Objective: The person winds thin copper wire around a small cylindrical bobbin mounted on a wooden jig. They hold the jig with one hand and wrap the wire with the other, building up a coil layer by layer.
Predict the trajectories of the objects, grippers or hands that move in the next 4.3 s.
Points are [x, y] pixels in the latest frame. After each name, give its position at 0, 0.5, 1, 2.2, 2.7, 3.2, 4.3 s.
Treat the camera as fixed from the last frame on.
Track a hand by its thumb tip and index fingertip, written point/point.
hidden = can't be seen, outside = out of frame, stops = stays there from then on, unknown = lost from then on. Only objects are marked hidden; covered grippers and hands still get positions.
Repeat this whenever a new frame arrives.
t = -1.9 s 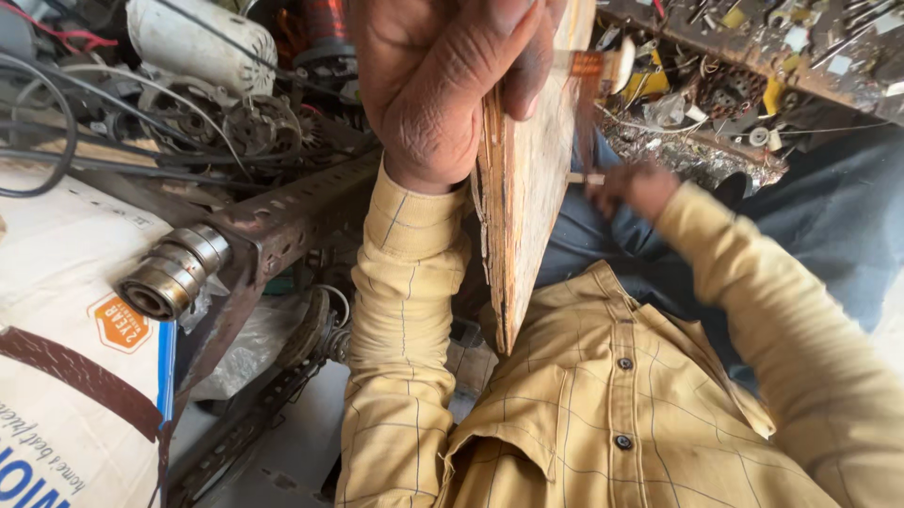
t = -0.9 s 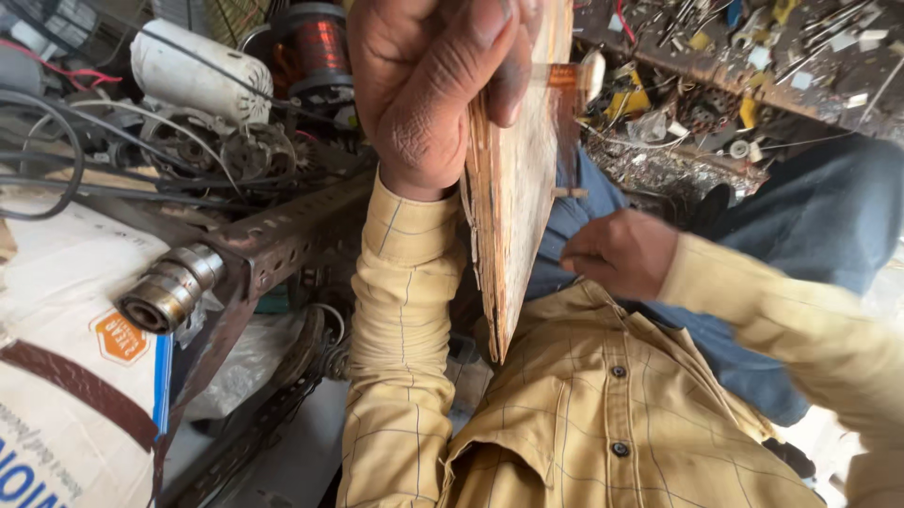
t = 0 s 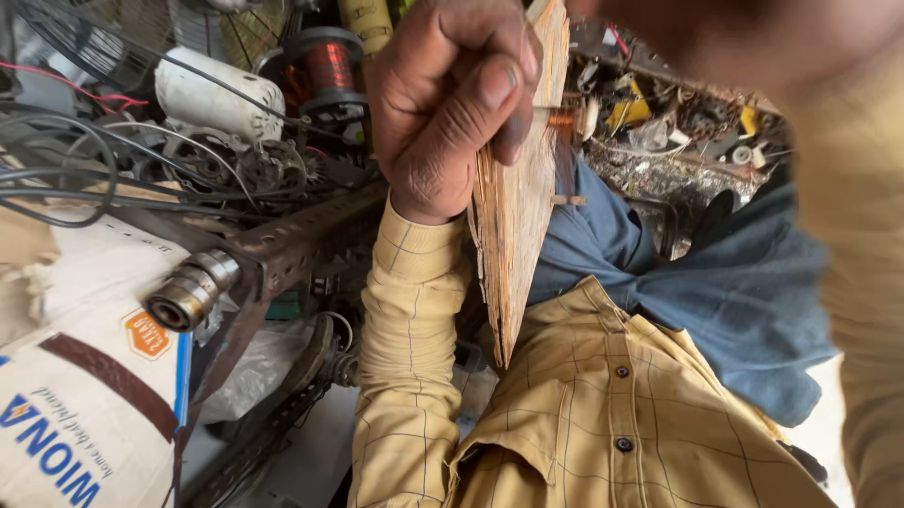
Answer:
wooden winding jig with pegs: [523, 183] [505, 197] [497, 203] [502, 203] [490, 198] [525, 183] [505, 185]
thin copper wire: [562, 141] [554, 136] [535, 146] [548, 144] [549, 108] [543, 154] [505, 171]
left hand: [491, 69]/[515, 66] [470, 59]/[495, 58] [445, 69]/[472, 66] [475, 61]/[501, 61] [433, 52]/[462, 78] [422, 82]/[456, 82] [392, 73]/[430, 72]
right hand: [584, 131]/[596, 128] [583, 287]/[585, 281] [570, 217]/[573, 227] [608, 181]/[591, 190] [670, 230]/[660, 210] [559, 91]/[564, 52] [614, 169]/[617, 171]

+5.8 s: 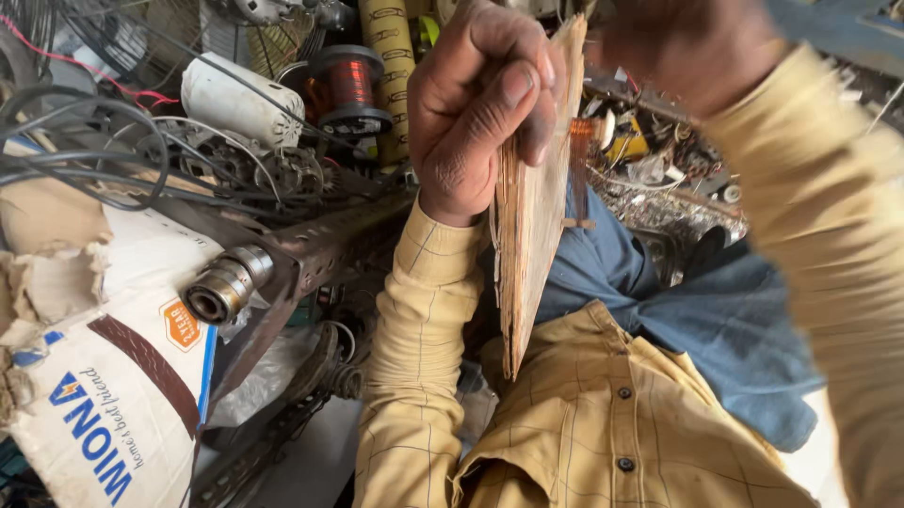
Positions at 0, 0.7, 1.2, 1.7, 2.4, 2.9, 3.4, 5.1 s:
wooden winding jig with pegs: [537, 205] [539, 195] [532, 190] [518, 196] [518, 198] [542, 203] [539, 195] [550, 203]
left hand: [517, 66]/[540, 75] [513, 60]/[540, 64] [496, 44]/[526, 53] [498, 73]/[523, 71] [483, 73]/[510, 77] [534, 77]/[551, 84] [508, 59]/[539, 58] [517, 72]/[538, 71]
right hand: [615, 65]/[611, 68] [605, 149]/[607, 138] [580, 282]/[577, 276] [585, 201]/[591, 184] [588, 203]/[589, 188] [636, 61]/[625, 58] [583, 287]/[573, 278] [602, 63]/[610, 49]

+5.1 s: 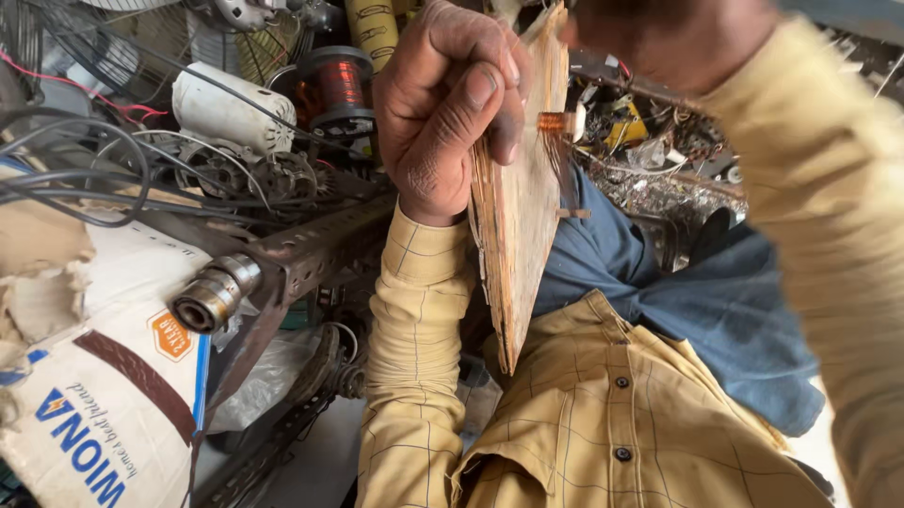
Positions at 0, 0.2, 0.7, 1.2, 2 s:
wooden winding jig with pegs: [523, 198] [494, 194] [527, 202] [514, 191] [524, 182]
thin copper wire: [557, 148] [546, 138] [556, 153] [560, 132] [547, 133]
left hand: [477, 70]/[500, 67] [440, 59]/[470, 60] [476, 74]/[506, 60] [472, 54]/[506, 55] [460, 43]/[486, 44]
right hand: [581, 53]/[588, 39] [580, 187]/[580, 189] [591, 78]/[593, 90] [589, 290]/[592, 282] [597, 296]/[582, 296]

